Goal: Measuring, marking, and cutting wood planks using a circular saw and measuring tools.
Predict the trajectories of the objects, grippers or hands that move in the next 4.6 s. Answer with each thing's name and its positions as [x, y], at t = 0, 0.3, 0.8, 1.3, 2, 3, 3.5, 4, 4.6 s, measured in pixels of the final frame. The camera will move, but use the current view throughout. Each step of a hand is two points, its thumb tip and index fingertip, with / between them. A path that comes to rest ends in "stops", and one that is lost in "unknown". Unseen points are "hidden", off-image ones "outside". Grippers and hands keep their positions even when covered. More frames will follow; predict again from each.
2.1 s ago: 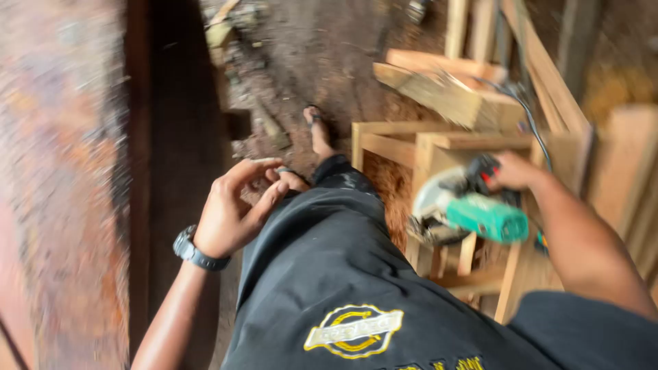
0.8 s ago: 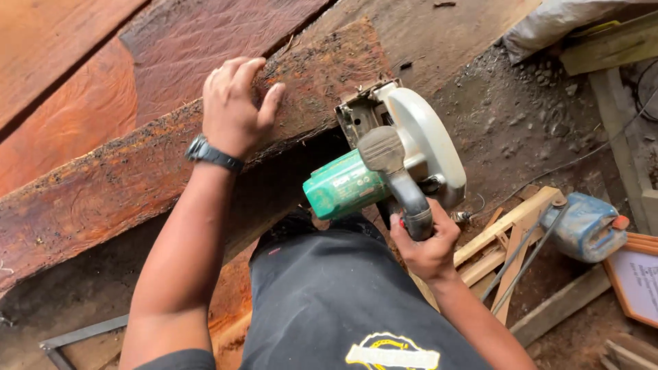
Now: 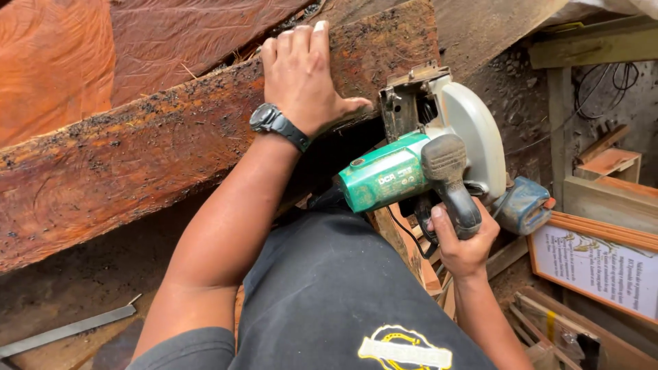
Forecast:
green circular saw: [432, 154] [429, 151] [427, 150] [424, 142] [424, 131] [419, 107] [417, 95] [413, 80] [415, 67]
long thick rough wooden beam: [195, 139] [200, 136] [200, 137] [199, 135] [202, 136] [198, 135] [194, 137] [190, 135] [178, 136]
left hand: [371, 106]/[321, 24] [378, 100]/[320, 20] [378, 98]/[319, 21] [373, 92]/[320, 20] [372, 85]/[319, 23] [311, 28]/[299, 45] [313, 26]/[299, 42] [311, 22]/[300, 43] [298, 14]/outside
right hand: [436, 206]/[438, 214] [435, 206]/[438, 211] [435, 203]/[439, 210] [432, 196]/[435, 205] [433, 187]/[435, 197] [428, 165]/[430, 174] [426, 156]/[429, 165] [424, 143]/[423, 159] [424, 133]/[426, 145]

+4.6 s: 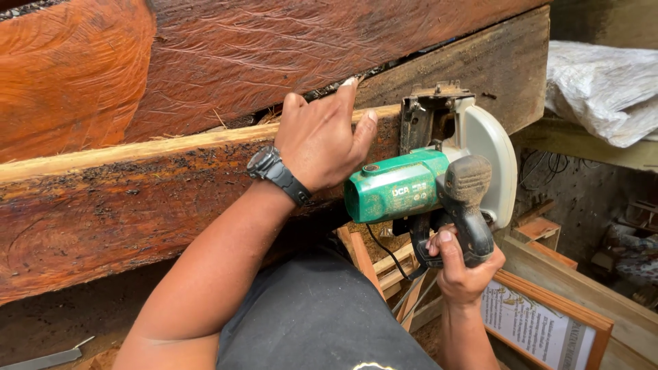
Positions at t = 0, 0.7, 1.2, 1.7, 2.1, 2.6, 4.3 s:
green circular saw: [444, 171] [449, 151] [455, 121] [472, 80] [498, 70] [572, 260] [499, 272]
long thick rough wooden beam: [206, 190] [191, 188] [178, 191] [192, 204] [203, 233] [253, 209] [242, 342]
left hand: [368, 118]/[352, 86] [373, 116]/[351, 79] [382, 117]/[337, 44] [380, 123]/[323, 33] [382, 170]/[323, 66] [451, 196]/[477, 123] [396, 290]/[342, 268]
right hand: [443, 230]/[443, 241] [447, 213]/[447, 223] [454, 183]/[450, 194] [470, 133]/[473, 115] [534, 85]/[529, 88] [565, 299]/[555, 290] [510, 261]/[521, 262]

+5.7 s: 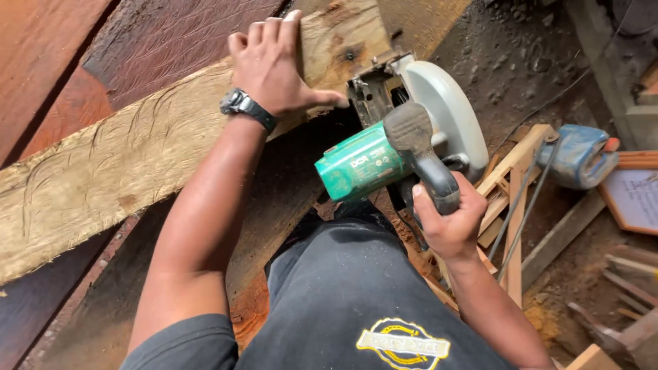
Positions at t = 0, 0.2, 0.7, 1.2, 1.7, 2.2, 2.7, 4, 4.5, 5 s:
green circular saw: [403, 139] [393, 133] [386, 131] [385, 124] [382, 118] [379, 108] [374, 97] [367, 71] [360, 52] [345, 30]
long thick rough wooden beam: [180, 139] [173, 137] [183, 133] [177, 135] [174, 134] [175, 132] [173, 132] [169, 139] [133, 134] [122, 132]
left hand: [348, 103]/[296, 15] [345, 98]/[291, 13] [342, 87]/[288, 14] [340, 80]/[288, 16] [334, 74]/[287, 17] [328, 64]/[286, 15] [322, 51]/[289, 20] [307, 26]/[292, 29] outside outside
right hand: [420, 188]/[427, 195] [408, 184]/[414, 191] [399, 180]/[403, 190] [397, 176]/[402, 182] [395, 170]/[399, 175] [391, 160]/[396, 166] [387, 150]/[393, 155] [380, 128]/[384, 133] [374, 111]/[380, 119] [360, 91]/[366, 98]

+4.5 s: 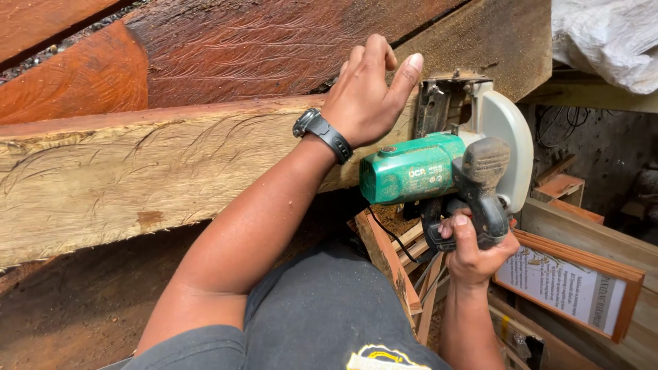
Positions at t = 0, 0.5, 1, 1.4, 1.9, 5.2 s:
green circular saw: [461, 157] [466, 140] [490, 98] [590, 262] [524, 216] [492, 36]
long thick rough wooden beam: [216, 164] [212, 165] [231, 181] [286, 177] [315, 151] [311, 154]
left hand: [416, 61]/[388, 70] [413, 52]/[383, 69] [381, 32]/[376, 39] [450, 83]/[433, 59] [476, 157]/[469, 104] outside
right hand: [459, 215]/[458, 221] [461, 200]/[459, 204] [511, 166]/[511, 158] [618, 344]/[600, 315] [551, 243]/[548, 246] [479, 284]/[472, 275]

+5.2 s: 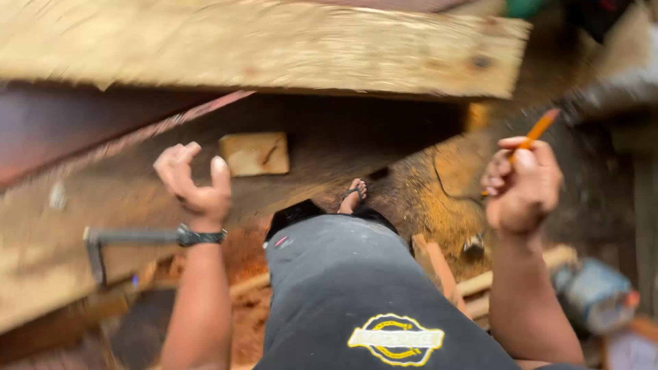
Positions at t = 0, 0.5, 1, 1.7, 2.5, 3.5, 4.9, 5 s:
orange pencil: [526, 144] outside outside [338, 150] [582, 37] outside [371, 66] [370, 66]
green and orange tape measure: hidden outside outside [283, 150] [151, 24] [165, 31] [153, 29] [153, 30]
right hand: [516, 156]/[508, 149] outside outside [301, 163]/[305, 140] [552, 24]/[551, 30] [552, 23]/outside [340, 45]/[344, 47] [339, 44]/[343, 47]

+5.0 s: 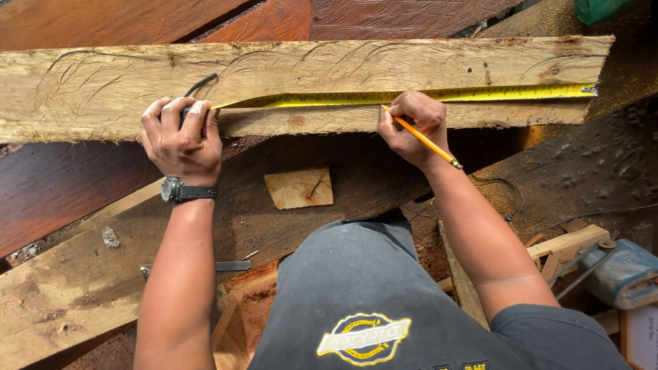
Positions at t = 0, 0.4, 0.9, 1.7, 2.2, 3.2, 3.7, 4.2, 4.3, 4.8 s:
orange pencil: [422, 137] [419, 134] [415, 137] [412, 137] [542, 141] [352, 158] [393, 153] [485, 173] [500, 167] [448, 88]
green and orange tape measure: [188, 112] [190, 111] [190, 111] [191, 108] [229, 154] [191, 246] [191, 246] hidden hidden hidden
metal try square: [218, 266] [218, 266] [218, 266] [218, 266] [218, 266] [188, 264] [136, 248] [361, 89] [364, 87] [368, 88]
left hand: [215, 105]/[207, 106] [215, 104]/[207, 106] [214, 104]/[206, 105] [214, 103]/[209, 103] [258, 160]/[259, 149] [161, 295]/[139, 285] [109, 226]/[104, 199] [360, 31]/[326, 26] [362, 36]/[339, 13] [369, 46]/outside
right hand: [386, 111]/[391, 116] [382, 110]/[388, 115] [380, 110]/[388, 116] [381, 110]/[389, 117] [482, 135]/[464, 141] [340, 179]/[339, 176] [378, 161]/[378, 175] [477, 172]/[470, 165] [487, 170]/[483, 162] [444, 87]/[433, 72]

